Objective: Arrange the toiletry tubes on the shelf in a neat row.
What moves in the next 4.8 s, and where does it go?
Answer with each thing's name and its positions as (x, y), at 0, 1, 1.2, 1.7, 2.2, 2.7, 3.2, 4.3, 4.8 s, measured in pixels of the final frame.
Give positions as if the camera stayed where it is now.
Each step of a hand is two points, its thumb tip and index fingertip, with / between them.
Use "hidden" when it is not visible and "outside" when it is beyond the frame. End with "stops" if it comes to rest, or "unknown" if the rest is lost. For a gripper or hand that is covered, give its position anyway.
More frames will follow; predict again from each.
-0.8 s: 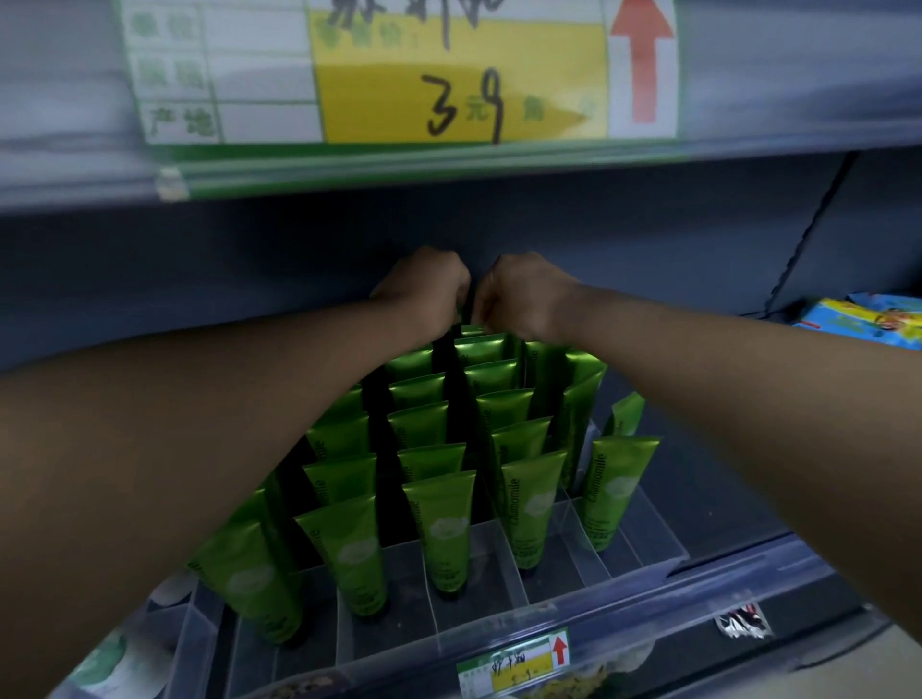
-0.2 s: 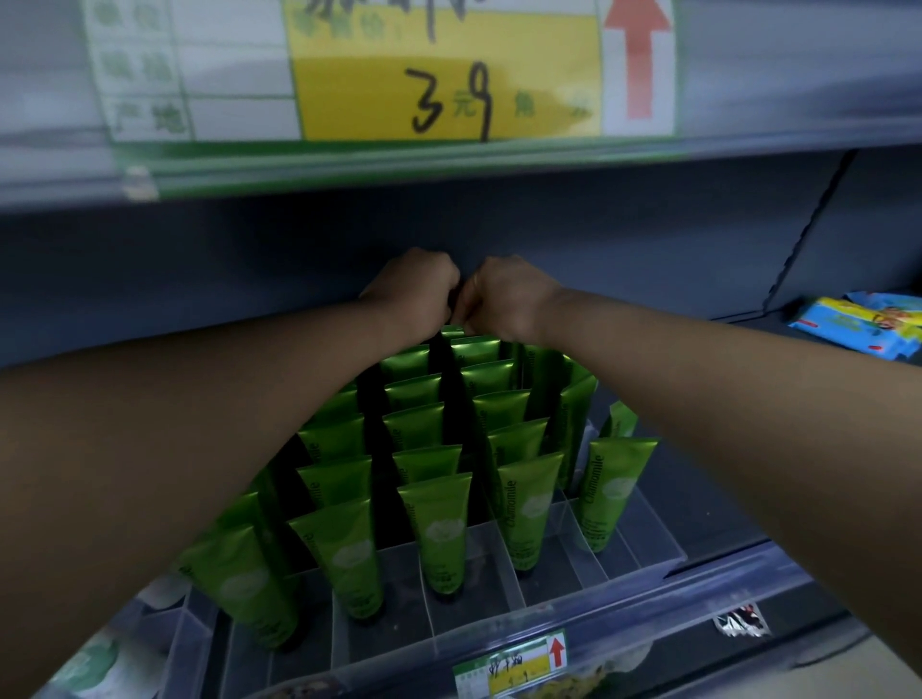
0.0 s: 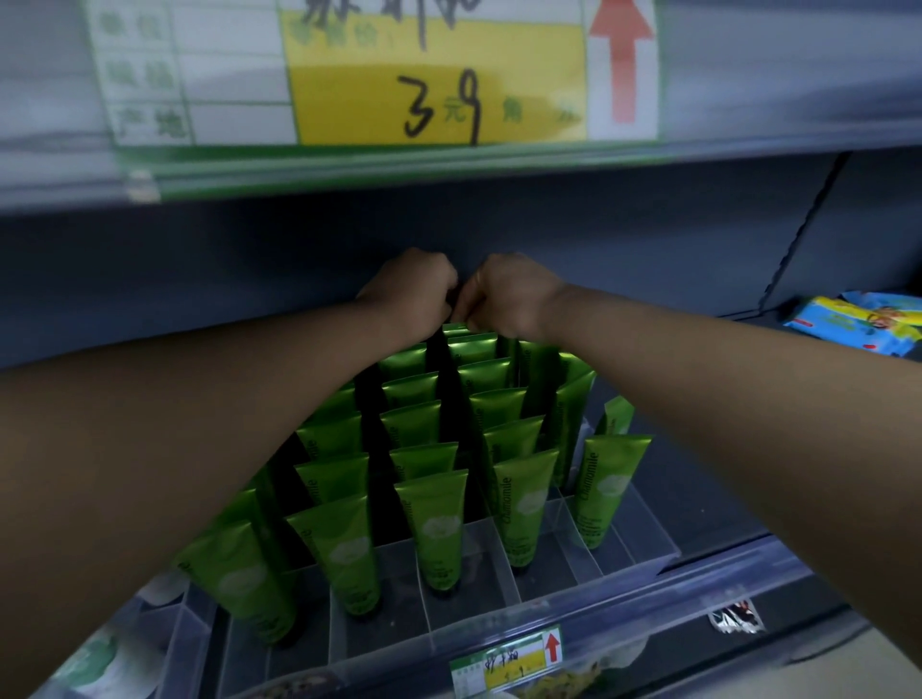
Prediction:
green toiletry tube: (572, 366) (572, 366) (572, 366) (572, 366) (572, 366) (572, 366) (572, 366) (552, 364) (547, 369)
left hand: (442, 308)/(440, 318) (519, 294)/(507, 286) (518, 313)/(507, 309) (507, 300)/(511, 296) (501, 303)/(507, 301) (510, 286)/(518, 277) (539, 326)/(553, 317) (532, 323)/(545, 325) (523, 321)/(538, 328)
right hand: (475, 313)/(449, 312) (556, 297)/(543, 291) (561, 304)/(543, 307) (551, 308)/(532, 307) (538, 310)/(520, 311) (548, 289)/(536, 282) (582, 323)/(572, 320) (564, 354)/(549, 346) (555, 357)/(540, 349)

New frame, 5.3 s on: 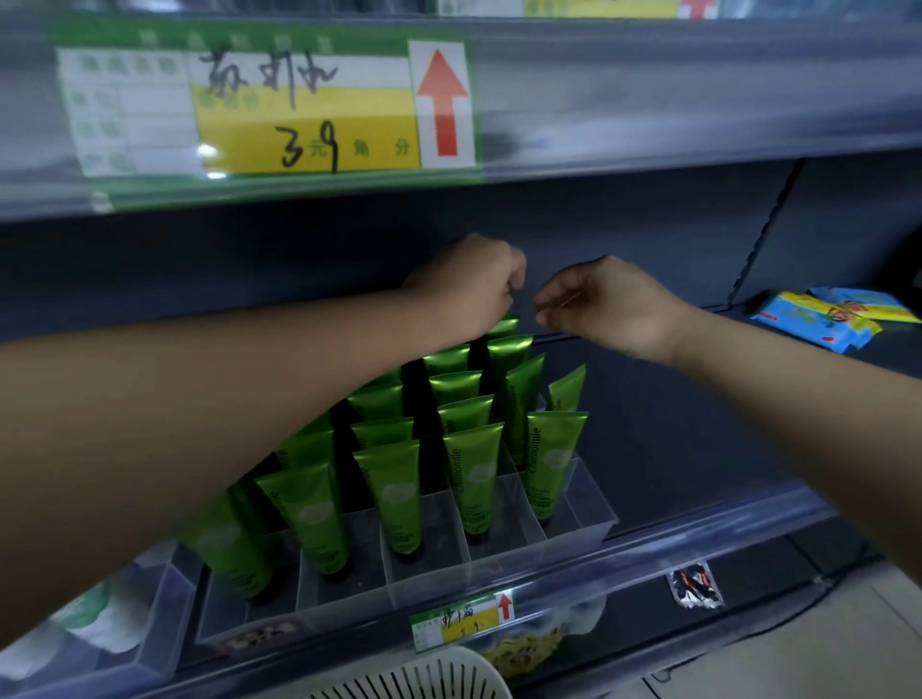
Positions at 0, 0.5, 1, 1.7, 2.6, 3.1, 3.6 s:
green toiletry tube: (566, 392) (563, 396) (547, 397) (530, 400) hidden hidden hidden
left hand: (500, 292)/(517, 288) (536, 372)/(524, 362) (507, 361)/(520, 365) (507, 356)/(515, 363) (567, 399)/(571, 389) (545, 404)/(564, 407) (538, 405)/(559, 407)
right hand: (537, 317)/(530, 306) (561, 390)/(547, 375) (554, 396)/(544, 387) (536, 396)/(526, 388) (584, 456)/(574, 430) (556, 466)/(547, 454) (556, 470)/(543, 454)

